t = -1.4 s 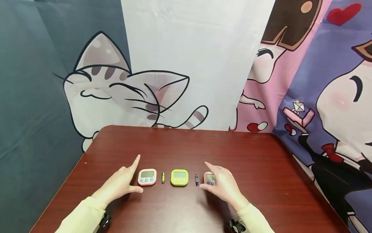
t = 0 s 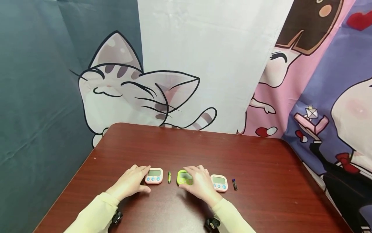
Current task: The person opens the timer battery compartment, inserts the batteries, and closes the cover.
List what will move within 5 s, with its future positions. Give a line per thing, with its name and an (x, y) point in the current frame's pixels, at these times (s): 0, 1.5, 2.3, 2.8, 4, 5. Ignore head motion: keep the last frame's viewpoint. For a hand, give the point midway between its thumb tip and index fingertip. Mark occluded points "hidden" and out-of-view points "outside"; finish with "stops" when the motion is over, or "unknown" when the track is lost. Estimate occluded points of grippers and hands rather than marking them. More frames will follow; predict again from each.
left hand: (149, 180) (153, 178) (150, 177) (151, 178) (152, 173) (158, 179)
right hand: (180, 178) (167, 180) (161, 182) (159, 180) (160, 175) (162, 175)

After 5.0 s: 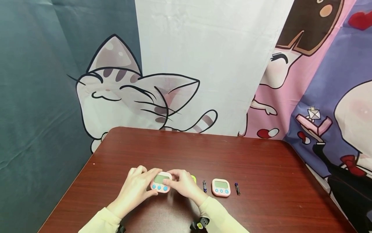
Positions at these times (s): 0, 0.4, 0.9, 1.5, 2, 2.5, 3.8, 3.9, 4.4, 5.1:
right hand: (162, 180) (164, 184) (166, 184) (166, 182) (167, 183) (164, 185) (164, 189) (164, 190) (161, 190) (161, 192)

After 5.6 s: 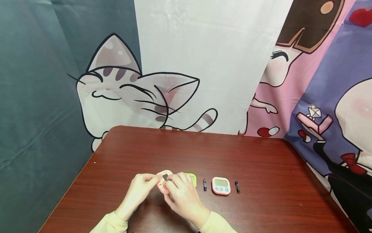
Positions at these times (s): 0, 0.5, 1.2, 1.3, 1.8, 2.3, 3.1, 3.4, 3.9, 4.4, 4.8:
pink digital timer: (165, 181) (165, 178) (163, 179) (163, 180) (164, 186) (164, 193) (162, 197) stops
pink battery cover: hidden hidden hidden hidden (171, 184) (170, 191) (169, 195) stops
left hand: (160, 179) (160, 177) (157, 178) (157, 178) (159, 183) (158, 190) (157, 195) stops
right hand: (165, 190) (161, 189) (159, 192) (159, 192) (167, 183) (166, 188) (167, 200) stops

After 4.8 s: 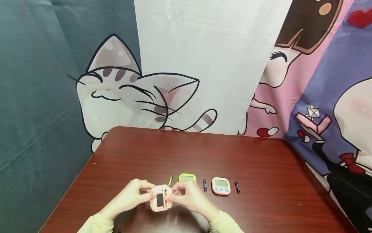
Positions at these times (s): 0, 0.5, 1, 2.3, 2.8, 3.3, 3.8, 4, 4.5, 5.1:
pink battery cover: (170, 196) (171, 196) (171, 198) (173, 221) (172, 224) (174, 221) stops
right hand: (167, 200) (169, 193) (167, 196) (170, 216) (173, 219) (175, 215) (175, 215) (175, 215) (171, 208) (169, 184)

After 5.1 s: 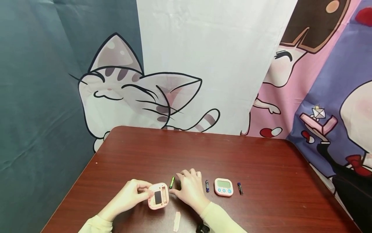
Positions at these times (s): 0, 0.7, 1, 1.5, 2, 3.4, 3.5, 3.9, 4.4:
green battery: (172, 183) (172, 183) (172, 182) (173, 181) (170, 183) (169, 199) (168, 201) (164, 206) (163, 211)
right hand: (172, 185) (170, 190) (171, 188) (173, 187) (169, 187) (168, 203) (167, 205) (162, 210) (160, 214)

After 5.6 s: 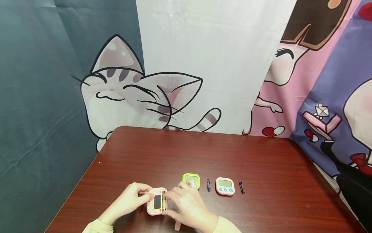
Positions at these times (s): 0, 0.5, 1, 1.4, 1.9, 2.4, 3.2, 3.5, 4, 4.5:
pink digital timer: (157, 201) (159, 204) (160, 206) (160, 208) (161, 208) (161, 208) (161, 203) stops
left hand: (153, 197) (155, 200) (156, 203) (157, 204) (157, 204) (157, 205) (157, 201) stops

